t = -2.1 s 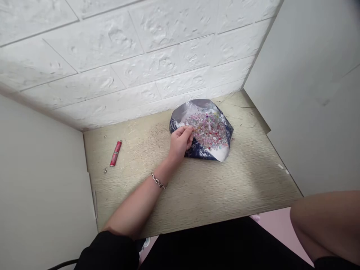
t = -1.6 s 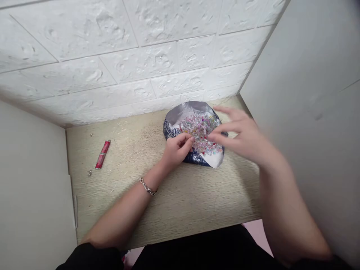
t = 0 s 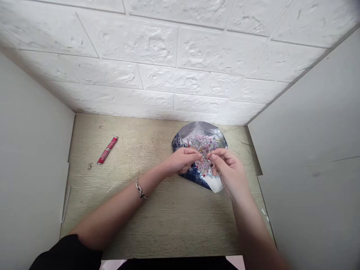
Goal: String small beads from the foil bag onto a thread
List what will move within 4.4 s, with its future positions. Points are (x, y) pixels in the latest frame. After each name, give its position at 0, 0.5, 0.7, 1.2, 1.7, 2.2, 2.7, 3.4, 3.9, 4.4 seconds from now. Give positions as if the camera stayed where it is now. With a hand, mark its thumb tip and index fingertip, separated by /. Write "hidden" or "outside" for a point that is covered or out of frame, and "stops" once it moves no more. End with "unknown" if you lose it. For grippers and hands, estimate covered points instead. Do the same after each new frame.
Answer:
small bead: (209, 155) (208, 156) (209, 157) (205, 159) (205, 159) (204, 159) (204, 160) (203, 159) hidden hidden
left hand: (202, 155)/(200, 162) (207, 155)/(207, 160) (206, 156)/(205, 162) (204, 159)/(204, 165) (205, 161)/(203, 167) (204, 160)/(206, 165) (204, 160)/(204, 166) (204, 159)/(200, 168) (203, 159)/(199, 166) (205, 162)/(201, 170)
right hand: (211, 155)/(211, 155) (209, 158)/(209, 156) (210, 158)/(210, 157) (208, 161)/(207, 158) (206, 161)/(205, 158) (206, 162)/(202, 159) (207, 163)/(202, 161) (204, 164)/(201, 160) (205, 163)/(202, 160) (203, 165)/(201, 165)

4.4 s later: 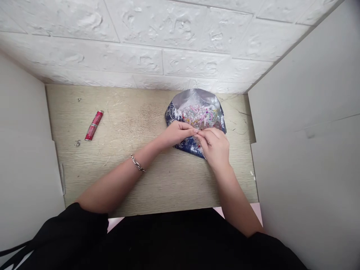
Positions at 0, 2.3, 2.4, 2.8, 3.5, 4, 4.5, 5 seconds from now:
thin thread with small beads: (198, 132) (194, 124) (192, 122) (195, 127) (197, 134) stops
left hand: (199, 132)/(195, 140) (194, 123)/(193, 129) (193, 122)/(192, 129) (195, 129)/(195, 134) (194, 136)/(193, 139) stops

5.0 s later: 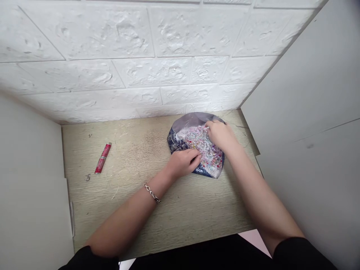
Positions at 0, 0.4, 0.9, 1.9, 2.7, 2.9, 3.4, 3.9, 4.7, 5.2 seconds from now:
thin thread with small beads: (201, 154) (201, 155) (195, 157) (194, 156) (194, 156) (195, 156) (195, 155) (198, 147) stops
small bead: hidden hidden hidden hidden hidden hidden (193, 132) (200, 144) stops
left hand: (200, 157)/(199, 158) (200, 156)/(200, 157) (192, 158)/(192, 163) (191, 156)/(191, 161) (192, 156)/(192, 162) (192, 156)/(192, 161) (193, 156)/(193, 160) (197, 150)/(200, 149) stops
right hand: (207, 128)/(205, 130) (201, 123)/(196, 125) (201, 122)/(198, 125) (190, 137)/(188, 141) (190, 135)/(189, 139) (190, 136)/(188, 139) (194, 132)/(192, 134) (201, 145)/(200, 144) (204, 143)/(204, 144) (204, 142)/(205, 143)

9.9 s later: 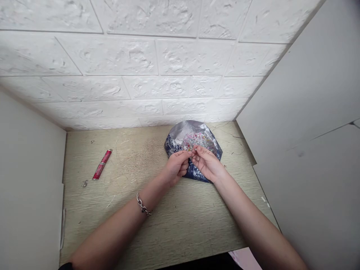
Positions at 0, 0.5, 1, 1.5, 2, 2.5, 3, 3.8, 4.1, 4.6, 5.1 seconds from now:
thin thread with small beads: (192, 153) (192, 153) (193, 153) (192, 153) (192, 153) (193, 154) (187, 153) (184, 152) (185, 152) (189, 150) (190, 149)
left hand: (193, 153)/(188, 158) (194, 153)/(188, 158) (194, 154)/(187, 159) (194, 154)/(187, 160) (194, 153)/(192, 160) (192, 154)/(192, 158) (185, 153)/(185, 154) (185, 152)/(188, 154) (186, 152)/(188, 154) (188, 154)/(182, 161) (189, 149)/(191, 161)
right hand: (197, 147)/(195, 147) (196, 148)/(195, 147) (195, 150)/(194, 149) (194, 151)/(193, 150) (193, 154)/(193, 152) (199, 148)/(199, 151) (193, 157)/(191, 155) (186, 164)/(183, 163) (187, 163)/(184, 163) (200, 147)/(197, 150) (203, 147)/(200, 149)

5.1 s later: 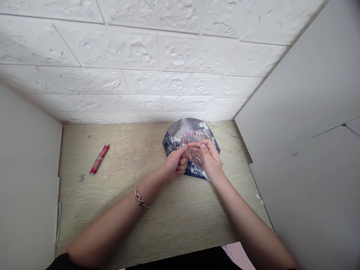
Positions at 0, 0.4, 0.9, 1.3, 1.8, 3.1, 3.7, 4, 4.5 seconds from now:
left hand: (188, 146)/(189, 158) (193, 148)/(189, 155) (192, 149)/(192, 150) (193, 151)/(193, 153) (192, 150)/(192, 153) (192, 150)/(191, 153) (193, 151)/(192, 155) (194, 152)/(195, 156) (188, 147)/(197, 154)
right hand: (202, 144)/(199, 146) (197, 147)/(196, 147) (197, 145)/(195, 145) (197, 145)/(196, 146) (197, 145)/(197, 145) (195, 146)/(195, 146) (193, 149)/(194, 150) (196, 148)/(195, 150) (199, 150)/(198, 155)

